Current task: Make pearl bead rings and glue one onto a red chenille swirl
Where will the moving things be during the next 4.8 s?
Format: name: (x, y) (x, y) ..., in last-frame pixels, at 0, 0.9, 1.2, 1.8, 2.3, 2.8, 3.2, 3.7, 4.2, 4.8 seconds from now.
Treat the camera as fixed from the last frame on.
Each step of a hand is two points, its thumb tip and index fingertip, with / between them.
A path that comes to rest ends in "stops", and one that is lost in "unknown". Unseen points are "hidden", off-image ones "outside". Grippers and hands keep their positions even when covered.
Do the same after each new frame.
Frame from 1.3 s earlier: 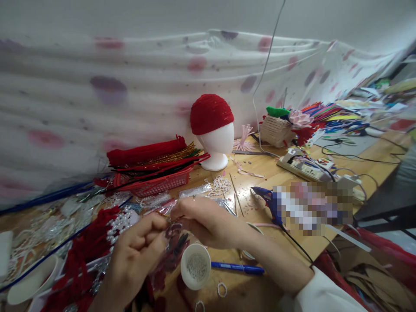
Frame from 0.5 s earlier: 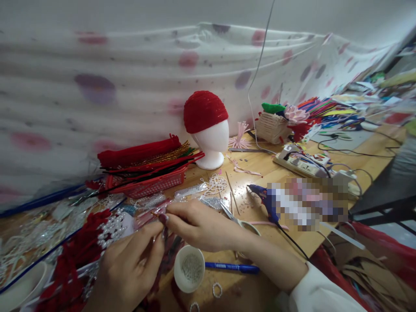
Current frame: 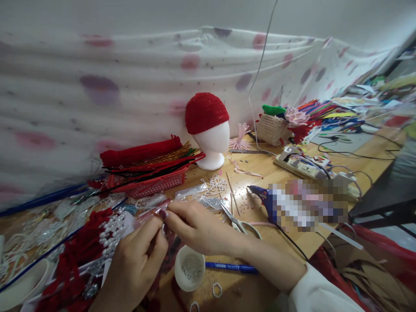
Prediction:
small pearl bead ring: (162, 215) (163, 220) (167, 230) (172, 235) (168, 240) (167, 234) (167, 248) (168, 234) (167, 231) (167, 250)
left hand: (162, 230)/(163, 245) (163, 228)/(159, 250) (162, 229)/(161, 251) (158, 241)/(152, 268) (161, 245)/(159, 272) (153, 246)/(157, 267) (160, 246)/(159, 275) (158, 245)/(155, 269) (161, 246)/(167, 265) (163, 252)/(160, 279)
right hand: (163, 216)/(176, 229) (155, 221)/(178, 231) (164, 222)/(171, 231) (164, 237)/(175, 247) (168, 240)/(167, 243) (165, 229)/(180, 242) (170, 236)/(169, 250) (162, 226)/(184, 242) (162, 229)/(179, 244) (174, 242)/(165, 250)

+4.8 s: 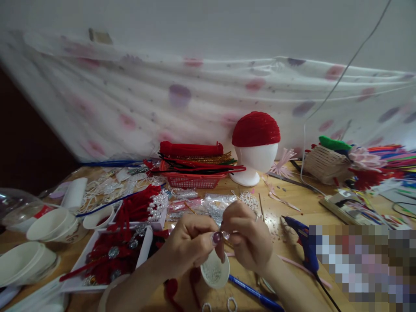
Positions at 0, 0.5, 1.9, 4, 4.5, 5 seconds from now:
small pearl bead ring: (224, 236) (226, 233) (220, 222) (175, 302) outside outside
pale green scissors: (266, 284) (266, 284) (266, 284) hidden hidden outside
left hand: (217, 236)/(212, 257) (210, 237)/(204, 261) (218, 226)/(220, 224) outside outside outside
right hand: (237, 230)/(224, 234) (226, 228)/(227, 244) (223, 213)/(232, 232) unknown

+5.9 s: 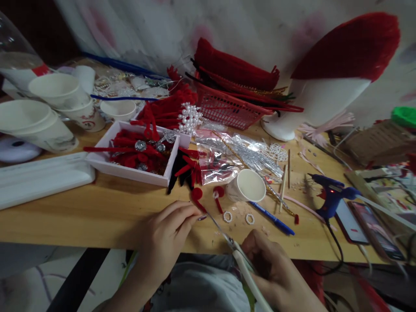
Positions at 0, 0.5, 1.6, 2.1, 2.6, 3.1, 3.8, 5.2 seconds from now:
small pearl bead ring: (216, 195) hidden hidden (252, 209) (252, 212) (293, 249) (301, 260) (252, 222)
pale green scissors: (235, 247) (287, 244) (300, 211) (308, 210) stops
long wooden stick: (283, 188) (283, 188) (283, 188) (363, 285) (327, 257) (282, 243) (265, 233) (311, 180)
blue pen: (272, 218) (272, 218) (272, 218) (272, 218) (272, 218) (272, 218) (272, 218) (289, 255)
left hand: (193, 213)/(201, 215) (199, 198)/(204, 199) (226, 176)/(223, 179) (253, 206)/(238, 194) (256, 212)/(239, 200) (303, 265)/(274, 237) (301, 265)/(291, 250) (253, 220)/(236, 209)
right hand: (233, 272)/(245, 268) (287, 260)/(288, 257) (296, 187)/(295, 198) (348, 272)/(331, 266) (305, 243)/(300, 243) (301, 246)/(278, 245) (294, 228)/(270, 230) (312, 279)/(298, 265)

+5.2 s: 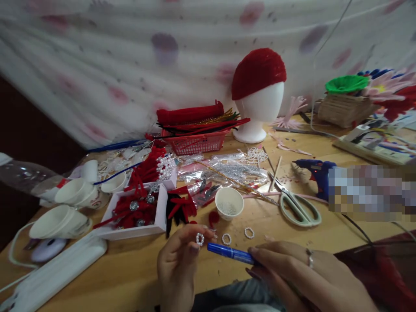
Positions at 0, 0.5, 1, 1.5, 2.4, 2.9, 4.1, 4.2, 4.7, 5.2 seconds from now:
small pearl bead ring: (200, 239) (219, 236) (217, 230) (211, 223) (219, 238) (249, 259) (245, 240) (248, 234) stops
blue pen: (240, 256) (247, 251) (246, 255) (239, 247) (240, 252) (253, 256) (275, 212) (272, 211) (267, 212) (266, 211)
left hand: (199, 238)/(203, 231) (220, 240)/(222, 227) (215, 237)/(221, 222) (215, 228)/(209, 214) (223, 241)/(224, 232) (261, 269)/(254, 251) (245, 242)/(248, 239) (249, 238)/(252, 233) (259, 233)/(255, 236) (249, 251)/(252, 237)
right hand: (260, 270)/(249, 262) (263, 261)/(254, 255) (252, 264)/(248, 262) (247, 262)/(243, 255) (239, 254)/(241, 253) (254, 249)/(243, 248) (278, 215)/(274, 210) (273, 212)/(269, 208) (275, 213)/(268, 211) (269, 244)/(254, 233)

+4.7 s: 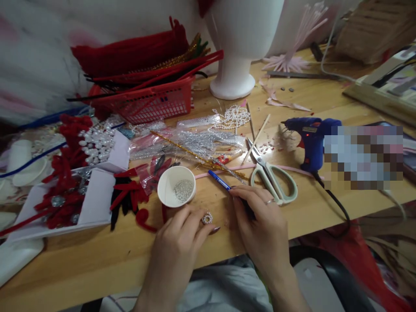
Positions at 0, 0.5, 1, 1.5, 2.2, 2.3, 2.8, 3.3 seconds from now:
small pearl bead ring: (207, 218) (204, 218) (201, 215) (202, 215) (198, 221) (197, 222) (199, 223) (201, 219)
left hand: (212, 222)/(212, 222) (201, 240)/(207, 225) (204, 237)/(205, 220) (202, 238)/(207, 221) (198, 244)/(204, 222) (198, 245)/(205, 222) (198, 245)/(205, 225) (202, 241)/(205, 220)
right hand: (238, 196)/(229, 194) (224, 234)/(206, 224) (222, 231)/(207, 218) (219, 228)/(208, 220) (212, 248)/(204, 220) (215, 249)/(206, 221) (233, 252)/(210, 220) (221, 249)/(205, 223)

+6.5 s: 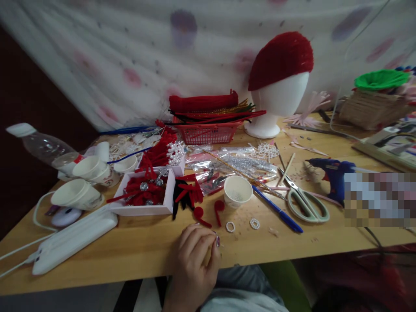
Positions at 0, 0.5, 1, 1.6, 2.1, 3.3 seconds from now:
left hand: (211, 240)/(220, 245) (210, 240)/(220, 243) (210, 239)/(220, 239) (207, 229)/(214, 229) (217, 201)/(221, 187) (245, 160)/(244, 167)

